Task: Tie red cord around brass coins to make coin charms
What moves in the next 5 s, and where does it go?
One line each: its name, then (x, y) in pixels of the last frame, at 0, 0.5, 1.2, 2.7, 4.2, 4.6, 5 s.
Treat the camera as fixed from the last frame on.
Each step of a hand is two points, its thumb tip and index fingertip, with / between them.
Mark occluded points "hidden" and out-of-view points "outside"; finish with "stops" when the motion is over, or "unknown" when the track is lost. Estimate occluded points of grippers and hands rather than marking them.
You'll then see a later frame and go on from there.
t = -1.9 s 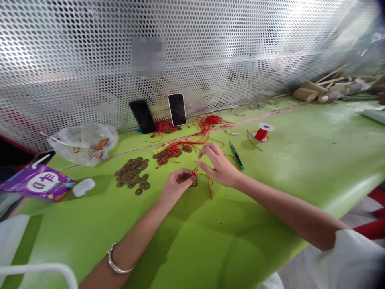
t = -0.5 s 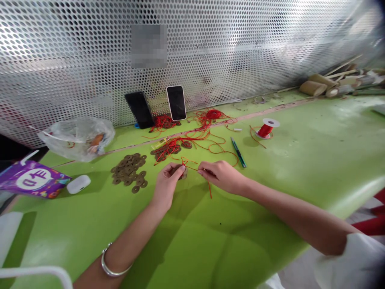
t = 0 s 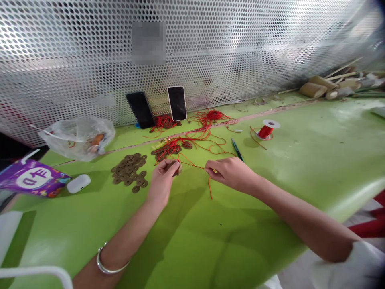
brass coin charm with red cord: (177, 169) (191, 175) (191, 176) (184, 175) (188, 173) (191, 173) (196, 174)
left hand: (181, 163)/(178, 166) (195, 173)/(193, 170) (195, 172)/(194, 172) (189, 167)/(187, 169) (194, 173)/(190, 167) (195, 175)/(194, 173) (184, 174)/(180, 171)
right hand: (209, 170)/(211, 173) (197, 165)/(188, 161) (194, 167)/(193, 169) (193, 179)/(202, 187) (195, 171)/(195, 171) (200, 170)/(196, 171) (200, 171)/(197, 171)

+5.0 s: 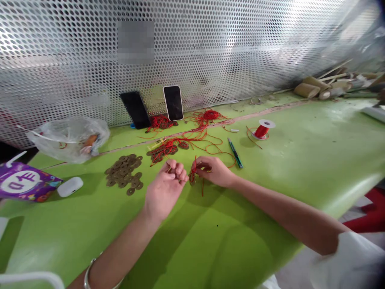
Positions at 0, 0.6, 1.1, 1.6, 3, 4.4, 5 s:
left hand: (179, 176)/(175, 172) (183, 192)/(179, 186) (197, 188)/(200, 191) (175, 168)/(174, 173) (195, 178)/(195, 176) (190, 173)/(187, 173) (194, 180)/(192, 179)
right hand: (197, 172)/(194, 172) (197, 176)/(193, 173) (197, 175)/(193, 174) (194, 174)/(193, 172) (194, 174)/(191, 170) (201, 186)/(193, 186) (198, 179)/(193, 177)

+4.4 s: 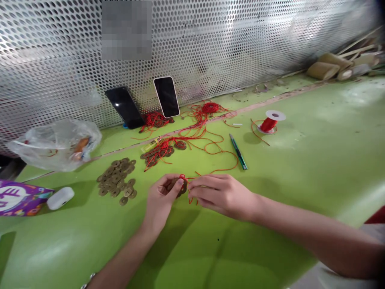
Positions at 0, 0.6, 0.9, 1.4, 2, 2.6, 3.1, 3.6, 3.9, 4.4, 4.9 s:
brass coin charm with red cord: (181, 184) (185, 190) (184, 190) (185, 190) (188, 195) (184, 186) (179, 185) (180, 186) (183, 190) (187, 193) (189, 193)
left hand: (185, 181)/(183, 180) (190, 188)/(189, 186) (191, 189)/(190, 187) (190, 188)/(190, 186) (195, 195)/(197, 195) (186, 184)/(184, 185) (183, 180)/(179, 182) (183, 180)/(180, 182) (192, 190)/(190, 191) (196, 194)/(195, 193) (194, 190)/(194, 196)
right hand: (198, 198)/(189, 198) (195, 190)/(188, 187) (196, 187)/(186, 184) (209, 160)/(206, 155) (214, 155)/(213, 152) (195, 184)/(191, 157) (199, 183)/(205, 191) (208, 179)/(214, 186) (196, 179)/(197, 177) (193, 185)/(198, 188) (189, 184)/(196, 184)

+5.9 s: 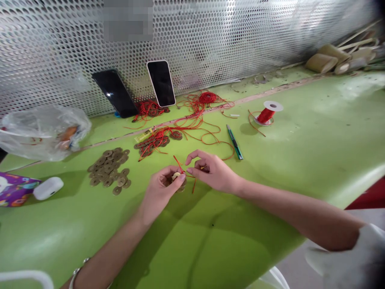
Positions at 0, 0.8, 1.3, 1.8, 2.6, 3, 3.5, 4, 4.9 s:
brass coin charm with red cord: (179, 178) (179, 175) (179, 176) (178, 178) (185, 172) (182, 175) (186, 182) (187, 182) (179, 180)
left hand: (187, 174)/(184, 178) (186, 176)/(183, 170) (187, 177)/(183, 175) (188, 178)/(185, 175) (192, 210)/(214, 208) (182, 179)/(183, 172) (181, 191)/(192, 190) (186, 181)/(187, 177) (183, 174)/(181, 177)
right hand: (188, 171)/(187, 166) (187, 173)/(187, 176) (188, 175)/(188, 177) (188, 178)/(188, 179) (189, 170)/(190, 167) (191, 175)/(189, 174) (190, 176)/(190, 175) (190, 177)/(189, 175) (194, 184)/(188, 187)

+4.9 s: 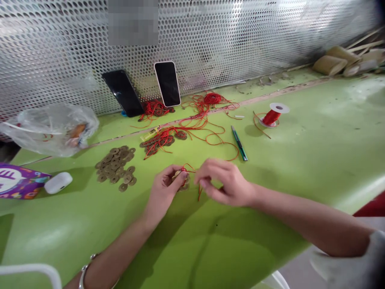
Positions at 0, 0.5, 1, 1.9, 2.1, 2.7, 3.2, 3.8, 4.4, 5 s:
brass coin charm with red cord: (183, 178) (187, 183) (183, 181) (175, 175) (179, 176) (182, 179) (187, 183) (188, 184) (190, 188) (184, 179)
left hand: (188, 173)/(186, 176) (193, 178)/(194, 179) (187, 175)/(184, 182) (180, 167)/(179, 168) (182, 168)/(183, 170) (192, 176)/(190, 178) (196, 182)/(198, 182) (197, 180)/(198, 182) (200, 186)/(200, 188) (187, 172)/(187, 175)
right hand: (200, 183)/(193, 186) (197, 180)/(189, 153) (196, 182)/(193, 186) (203, 181)/(191, 179) (202, 189)/(190, 186) (195, 188)/(191, 184) (196, 182)/(189, 173) (206, 157)/(207, 155) (205, 155)/(204, 148) (194, 179)/(202, 186)

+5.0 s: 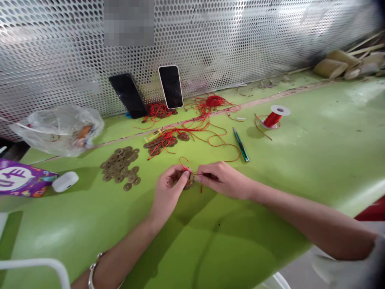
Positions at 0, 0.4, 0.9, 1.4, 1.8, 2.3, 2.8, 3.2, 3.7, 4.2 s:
brass coin charm with red cord: (187, 179) (187, 177) (193, 186) (192, 185) (189, 179) stops
left hand: (190, 172)/(190, 175) (191, 172)/(190, 174) (202, 186)/(202, 192) (201, 185)/(201, 190) (196, 174)/(194, 180) (195, 176)/(195, 174) (195, 177)/(193, 172) (196, 180)/(192, 173) (194, 179)/(190, 170) (195, 180)/(195, 178)
right hand: (197, 179)/(205, 186) (208, 177)/(213, 183) (201, 178)/(202, 178) (201, 173)/(203, 176) (208, 175)/(201, 164) (206, 172)/(201, 163) (198, 173)/(196, 175) (196, 177)/(198, 178) (198, 177)/(196, 176) (197, 178)/(196, 174)

